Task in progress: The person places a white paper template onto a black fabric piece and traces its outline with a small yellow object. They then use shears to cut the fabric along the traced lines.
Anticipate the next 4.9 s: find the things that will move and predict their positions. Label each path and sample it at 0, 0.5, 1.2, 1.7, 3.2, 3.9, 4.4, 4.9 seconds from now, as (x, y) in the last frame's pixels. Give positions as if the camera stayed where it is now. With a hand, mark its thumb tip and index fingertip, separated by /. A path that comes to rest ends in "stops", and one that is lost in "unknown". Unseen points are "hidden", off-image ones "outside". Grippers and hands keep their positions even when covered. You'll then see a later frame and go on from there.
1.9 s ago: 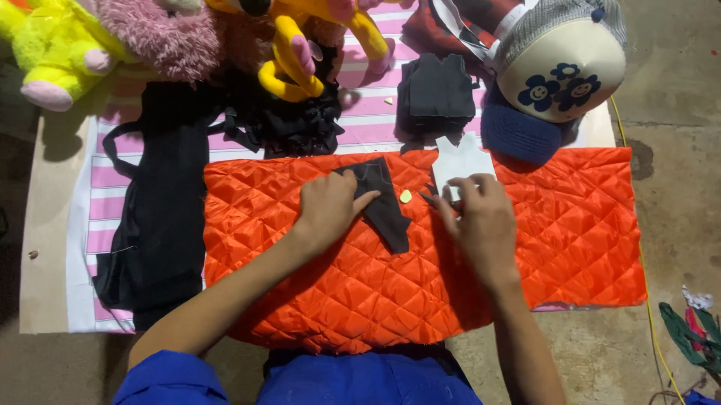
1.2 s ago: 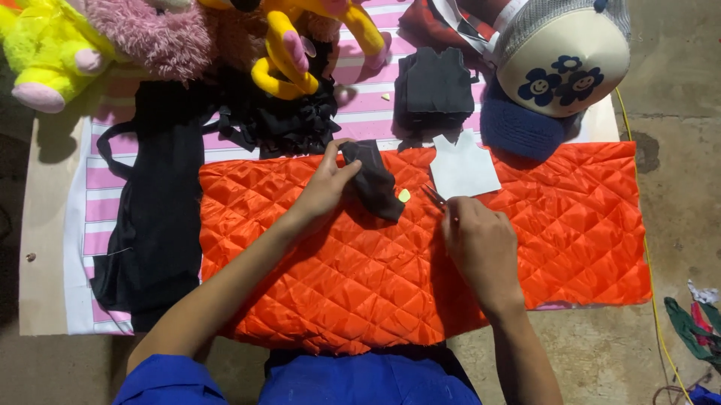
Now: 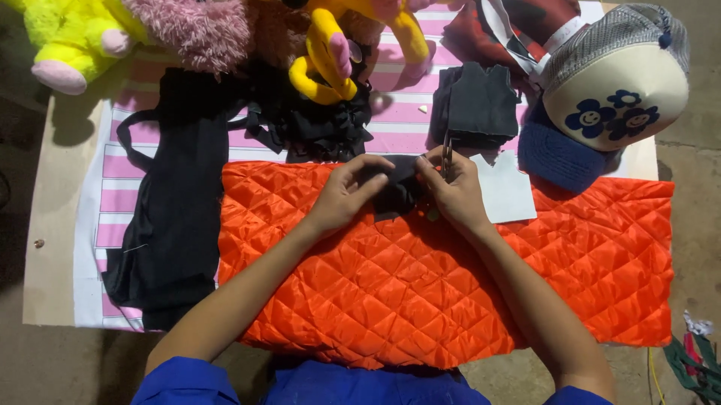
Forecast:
small black fabric piece: (395, 185) (390, 187) (401, 182) (395, 185) (372, 183) stops
small black thread shears: (447, 158) (449, 182) (511, 199) (430, 173) (412, 191) stops
left hand: (388, 180)/(395, 163) (380, 181)/(396, 169) (410, 199)/(405, 166) (393, 175)/(397, 159) (382, 189)/(383, 155) (388, 194)/(390, 163) stops
right hand: (419, 162)/(418, 170) (431, 192)/(441, 182) (505, 213)/(517, 195) (416, 176)/(413, 187) (419, 187)/(409, 216) (413, 191)/(408, 223) (415, 197)/(399, 207) (416, 197)/(398, 202)

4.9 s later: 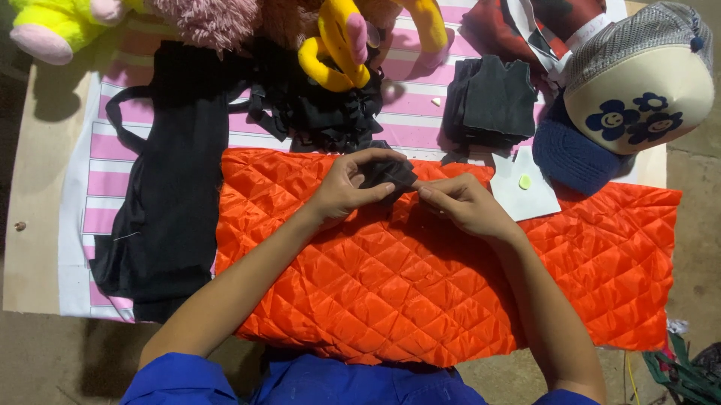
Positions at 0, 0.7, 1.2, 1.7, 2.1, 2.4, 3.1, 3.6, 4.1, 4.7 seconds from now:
left hand: (397, 191)/(404, 157) (399, 194)/(408, 158) (399, 194)/(406, 158) (400, 193)/(408, 156) (402, 197)/(411, 158) (401, 198)/(411, 157) (402, 198)/(411, 155) (403, 197)/(411, 155) (403, 199)/(409, 155) (403, 205)/(414, 161)
right hand: (427, 192)/(407, 196) (425, 193)/(407, 196) (425, 193)/(408, 194) (425, 191)/(410, 198) (423, 193)/(407, 205) (422, 191)/(412, 213) (423, 189)/(410, 210) (422, 192)/(408, 208) (422, 191)/(411, 212) (422, 193)/(424, 221)

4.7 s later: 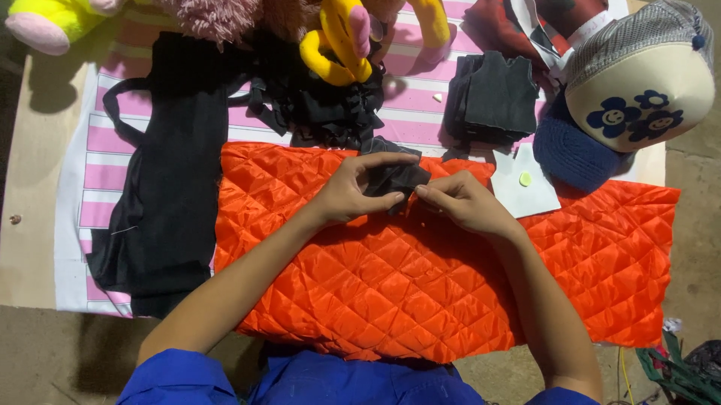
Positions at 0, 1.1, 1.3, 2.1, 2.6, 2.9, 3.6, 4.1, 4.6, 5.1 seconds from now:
small black thread shears: (419, 189) (416, 187) (419, 181) (435, 179) (434, 181) (429, 184) (418, 183) stops
left hand: (403, 202)/(414, 158) (401, 198)/(414, 154) (393, 178)/(402, 136) (399, 177)/(394, 156) (397, 174)/(396, 146) (398, 168)/(393, 136) (403, 182)/(401, 141) (406, 192)/(406, 148) stops
right hand: (422, 190)/(423, 219) (421, 190)/(416, 215) (426, 178)/(424, 212) (419, 192)/(413, 195) (417, 193)/(413, 195) (435, 171)/(433, 206) (427, 179)/(417, 209) (427, 187)/(408, 192) stops

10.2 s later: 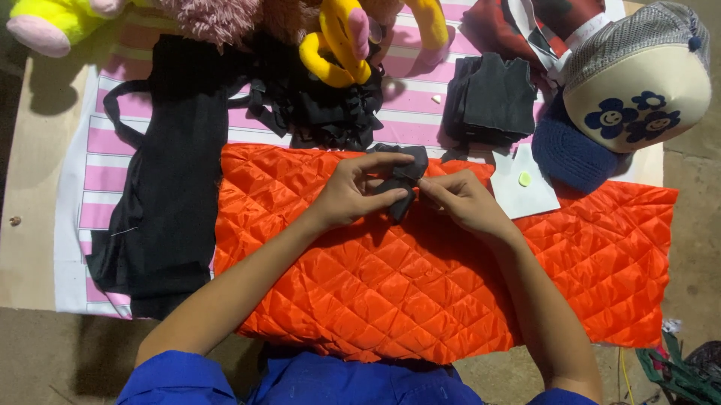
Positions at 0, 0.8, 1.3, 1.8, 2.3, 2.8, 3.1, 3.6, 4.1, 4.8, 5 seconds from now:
small black fabric piece: (400, 178) (400, 179) (400, 179) (401, 179) (401, 177) (405, 171) (408, 177) (405, 192) (398, 178) (404, 184) (402, 188)
small black thread shears: (419, 183) (418, 186) (417, 186) (417, 186) (444, 171) (457, 175) (446, 186) (438, 210) (450, 186) (451, 178) (452, 178)
left hand: (405, 193)/(410, 150) (406, 199)/(415, 155) (405, 201)/(415, 157) (406, 200)/(415, 153) (391, 181)/(406, 141) (399, 195)/(416, 157) (398, 186)/(412, 152) (397, 183)/(400, 141) (381, 185)/(392, 155) (403, 190)/(409, 163) (398, 190)/(401, 178)
right hand: (425, 184)/(407, 193) (422, 185)/(406, 203) (424, 189)/(407, 196) (423, 187)/(410, 208) (421, 187)/(425, 169) (428, 183)/(431, 173) (424, 192)/(433, 188) (422, 218)/(426, 216) (424, 182)/(428, 170) (424, 187)/(433, 181) (418, 189)/(433, 180)

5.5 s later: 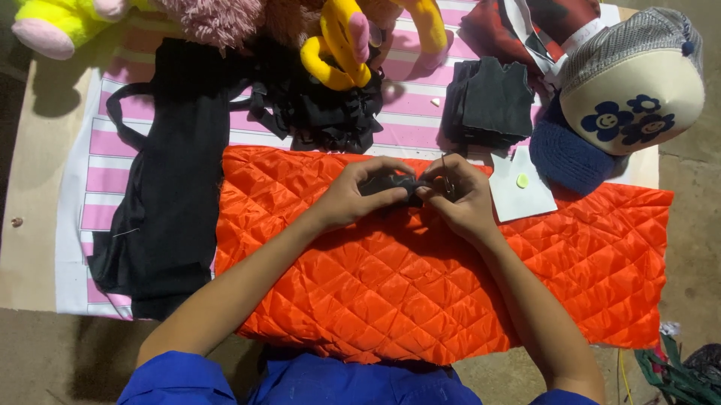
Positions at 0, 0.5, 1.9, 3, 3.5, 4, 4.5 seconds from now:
small black fabric piece: (395, 188) (396, 194) (402, 191) (380, 177) stops
small black thread shears: (447, 179) (437, 187) (436, 186) (419, 181) stops
left hand: (403, 196)/(410, 175) (395, 184)/(387, 176) (398, 190)/(385, 160) (399, 182)/(394, 152) (399, 187)/(400, 157) stops
right hand: (419, 190)/(428, 176) (425, 187)/(422, 172) (423, 193)/(415, 179) (423, 184)/(404, 171) (422, 187)/(401, 176) stops

